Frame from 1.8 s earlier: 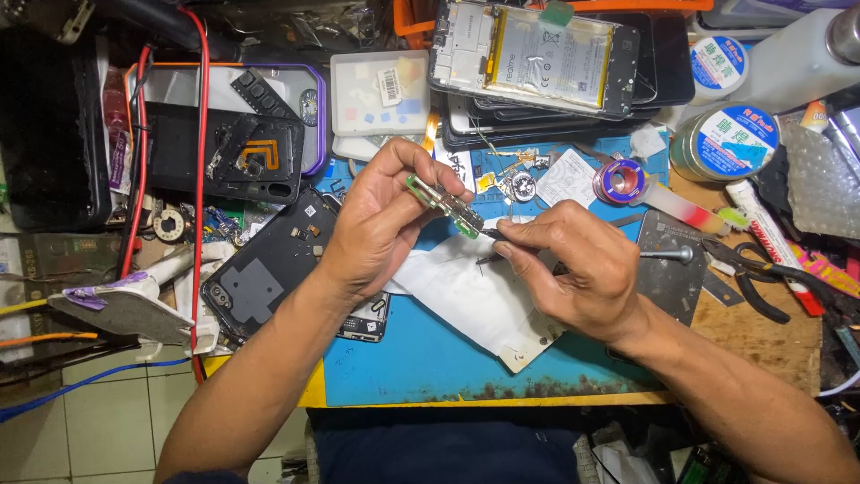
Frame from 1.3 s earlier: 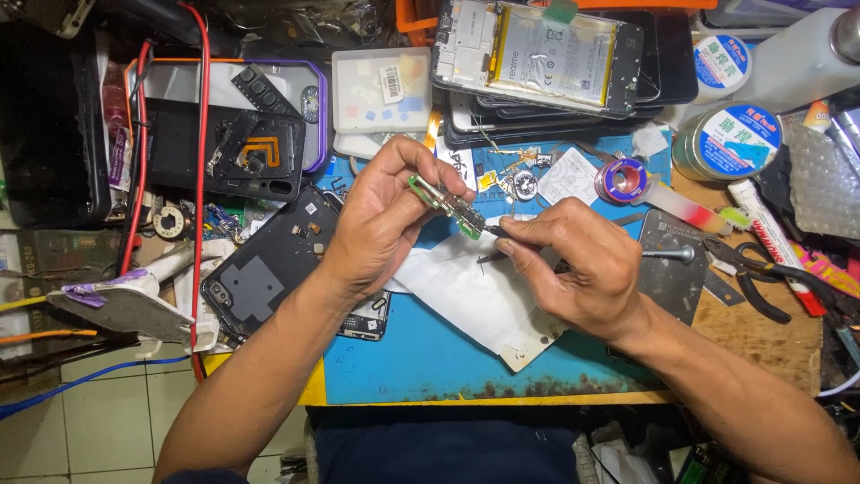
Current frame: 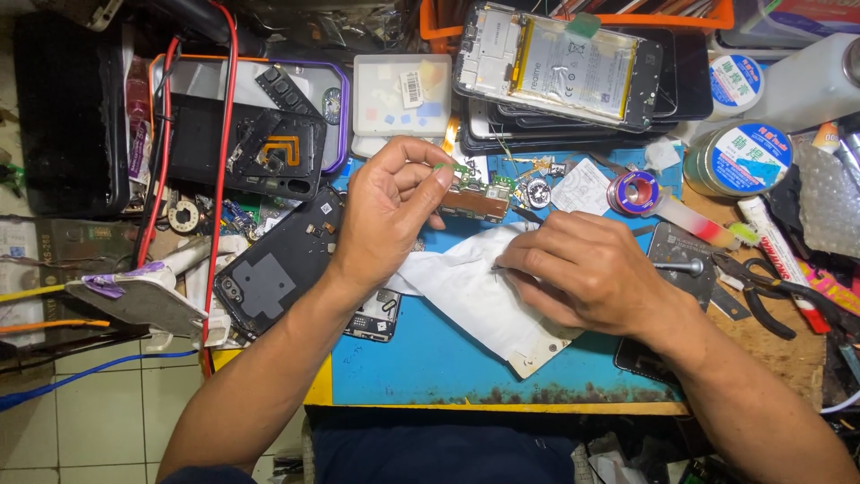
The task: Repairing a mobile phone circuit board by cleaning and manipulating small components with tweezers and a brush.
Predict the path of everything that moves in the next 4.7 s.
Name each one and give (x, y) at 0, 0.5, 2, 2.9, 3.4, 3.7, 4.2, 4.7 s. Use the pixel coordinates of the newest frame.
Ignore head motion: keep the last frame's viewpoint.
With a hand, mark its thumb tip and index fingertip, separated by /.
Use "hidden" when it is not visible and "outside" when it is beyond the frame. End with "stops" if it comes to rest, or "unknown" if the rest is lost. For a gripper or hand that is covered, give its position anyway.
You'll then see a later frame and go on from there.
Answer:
green phone circuit board with copper shield: (470, 195) (493, 219) (479, 280) (502, 279) (511, 278) (500, 247) (471, 227) (488, 233)
white cleaning tissue: (477, 289) (477, 289) (485, 317) (496, 301) (493, 308) (486, 283) (472, 264) (486, 269)
red-handled metal tweezers: (531, 261) (552, 263) hidden hidden hidden hidden hidden hidden
left hand: (444, 173)/(446, 161) (481, 221)/(494, 188) (435, 278)/(431, 279) (484, 286)/(494, 281) (490, 290)/(496, 281) (483, 243)/(488, 246) (461, 227)/(468, 222) (474, 230)/(488, 222)
right hand: (510, 266)/(507, 266) (566, 262)/(569, 261) (505, 278)/(507, 273) (505, 281)/(512, 275) (506, 284)/(512, 281) (521, 257)/(520, 246) (534, 240)/(530, 229) (533, 250)/(530, 225)

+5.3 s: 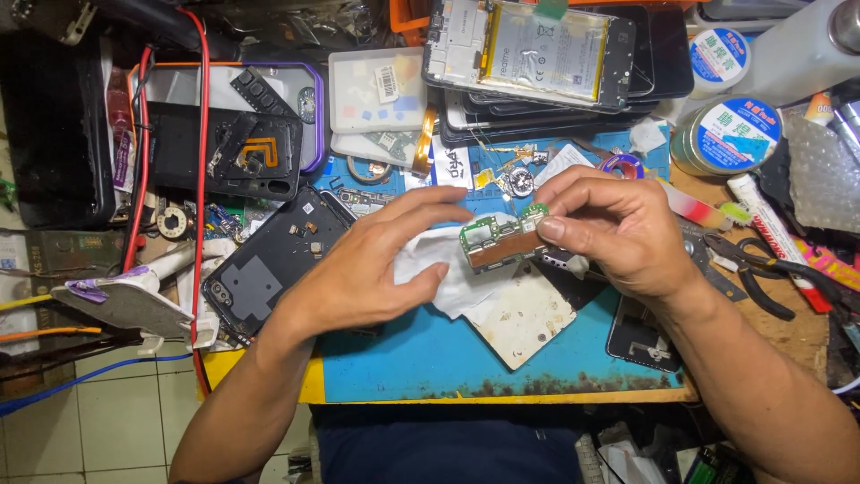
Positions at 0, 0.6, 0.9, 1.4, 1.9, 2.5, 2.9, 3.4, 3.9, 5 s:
green phone circuit board with copper shield: (504, 241) (458, 194) (447, 192) (462, 258) (447, 224) (454, 217) (455, 221) (453, 219) (450, 211) (449, 228)
red-handled metal tweezers: hidden (550, 195) (524, 220) hidden hidden hidden hidden hidden hidden hidden
left hand: (442, 265)/(471, 213) (473, 225)/(479, 199) (462, 221)/(469, 211) (485, 263)/(487, 240) (469, 229)/(475, 206) (476, 228)/(489, 208) (475, 227)/(491, 207) (473, 228)/(490, 212) (466, 221)/(483, 202) (469, 233)/(486, 215)
right hand: (544, 226)/(546, 228) (537, 213)/(532, 185) (519, 229)/(511, 208) (527, 223)/(529, 208) (529, 216)/(518, 206) (527, 219)/(515, 213) (527, 221)/(515, 215) (525, 225)/(516, 218) (519, 223)/(513, 203) (525, 223)/(515, 216)

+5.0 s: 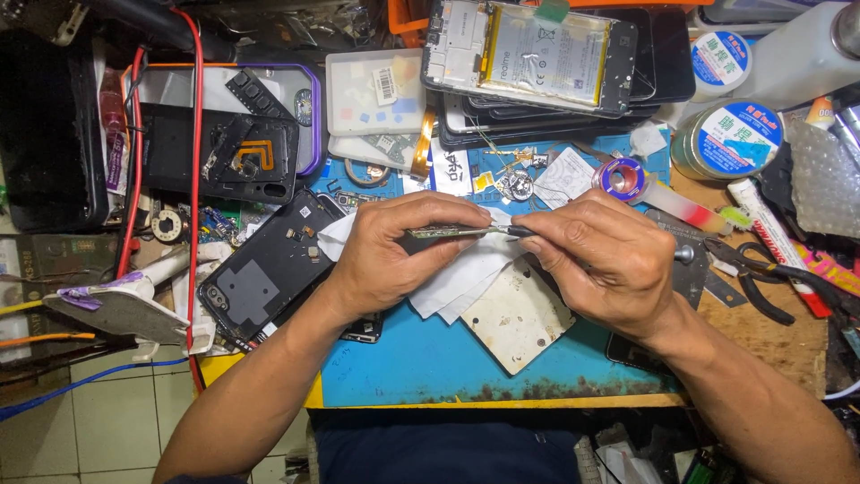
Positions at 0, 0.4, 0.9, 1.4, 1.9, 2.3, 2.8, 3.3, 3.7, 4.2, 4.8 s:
green phone circuit board with copper shield: (447, 233) (451, 232) (450, 228) (450, 230) (449, 247) (450, 247) (449, 243) (418, 192) (412, 166) (429, 172) (452, 192)
red-handled metal tweezers: hidden hidden hidden hidden hidden hidden hidden (555, 233) (543, 235) (537, 234) (557, 217)
left hand: (468, 238)/(485, 220) (472, 240)/(491, 222) (469, 233)/(486, 216) (472, 236)/(488, 219) (477, 259)/(490, 231) (474, 259)/(489, 233) (476, 253)/(489, 225) (441, 215)/(433, 199) (412, 190)/(417, 181) (423, 187)/(414, 197) (452, 212)/(446, 215)
right hand: (524, 229)/(515, 221) (523, 231)/(515, 228) (522, 231)/(514, 229) (522, 234)/(513, 229) (525, 242)/(514, 238) (525, 246)/(513, 242) (520, 249)/(511, 235) (582, 185)/(569, 180) (540, 239)/(548, 232) (542, 225)/(538, 226) (569, 222)/(549, 182)

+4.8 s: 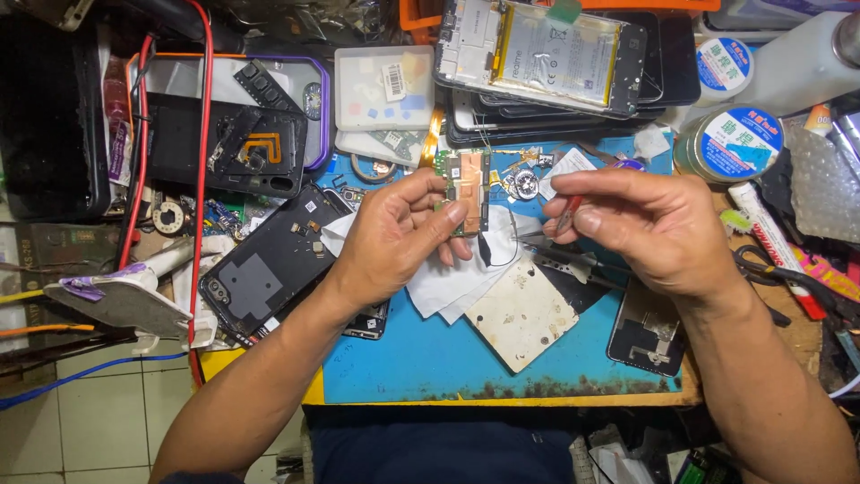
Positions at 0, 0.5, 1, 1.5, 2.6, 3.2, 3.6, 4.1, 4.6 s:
green phone circuit board with copper shield: (464, 190) (480, 198) (503, 194) (456, 169) (456, 176) (498, 207) stops
white cleaning tissue: (450, 272) (450, 272) (450, 272) (454, 270) (468, 296) (472, 303) stops
red-handled metal tweezers: (567, 216) (559, 210) hidden hidden hidden (549, 194) (544, 197) stops
left hand: (464, 209)/(457, 212) (479, 223)/(480, 232) (503, 207)/(515, 196) (456, 194)/(464, 173) (458, 201)/(460, 181) (495, 231)/(506, 202) (493, 235)/(501, 200) stops
right hand: (579, 221)/(559, 181) (550, 214)/(559, 195) (569, 203)/(573, 186) (502, 270)/(498, 271) (514, 296)/(541, 309) (557, 199)/(547, 189) (550, 204)/(540, 197) stops

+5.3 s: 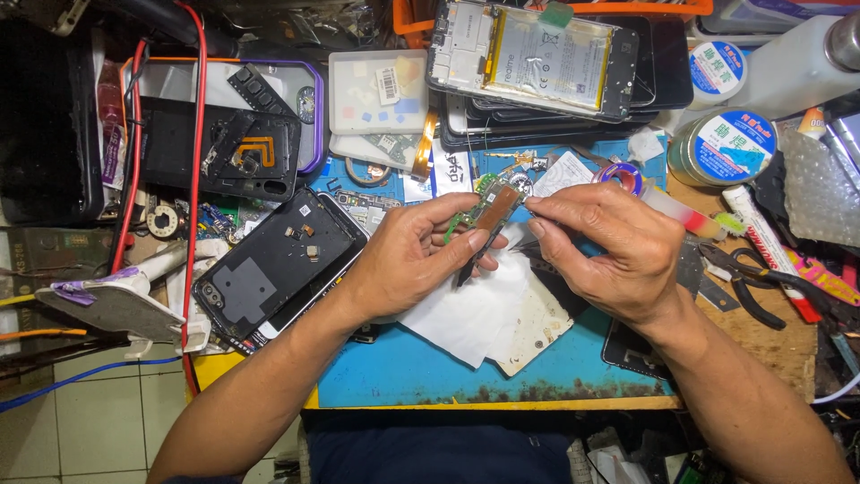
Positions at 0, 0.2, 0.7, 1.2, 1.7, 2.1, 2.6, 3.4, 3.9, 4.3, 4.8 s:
green phone circuit board with copper shield: (490, 211) (492, 212) (493, 229) (483, 242) (486, 236) (485, 240) stops
red-handled metal tweezers: (529, 204) (530, 204) (536, 214) (515, 212) (497, 209) (496, 209) (502, 212) (497, 214) stops
left hand: (482, 240)/(493, 204) (485, 243)/(499, 210) (489, 246)/(510, 196) (473, 232)/(486, 196) (472, 223)/(486, 186) (469, 220)/(485, 192) (471, 221)/(486, 195) stops
right hand: (537, 210)/(530, 205) (540, 212)/(530, 205) (539, 218)/(536, 216) (526, 218)/(517, 220) (514, 208)/(499, 205) (509, 210)/(498, 206) (515, 213)/(503, 212) stops

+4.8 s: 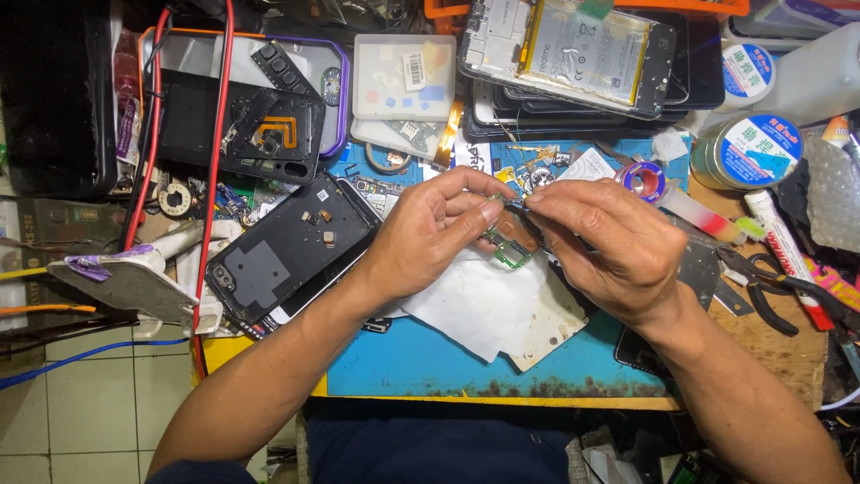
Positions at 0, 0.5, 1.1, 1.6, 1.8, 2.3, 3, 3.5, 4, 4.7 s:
green phone circuit board with copper shield: (511, 235) (507, 244) (505, 244) (504, 247) (496, 245) (484, 233) (490, 234) (512, 231) (524, 237) (528, 239)
left hand: (498, 210)/(511, 191) (501, 208)/(509, 197) (500, 209)/(507, 202) (498, 210)/(503, 207) (490, 204)/(494, 204) (486, 190)/(488, 198) (485, 190)/(485, 198) (464, 219)/(496, 176) (500, 261)/(511, 171) (520, 281)/(523, 177)
right hand: (540, 208)/(528, 204) (528, 212)/(517, 210) (523, 213)/(513, 215) (524, 215)/(512, 214) (515, 227)/(511, 208) (512, 255)/(499, 225) (531, 260)/(506, 218) (538, 206)/(531, 200) (545, 210)/(535, 205) (550, 210)/(547, 202)

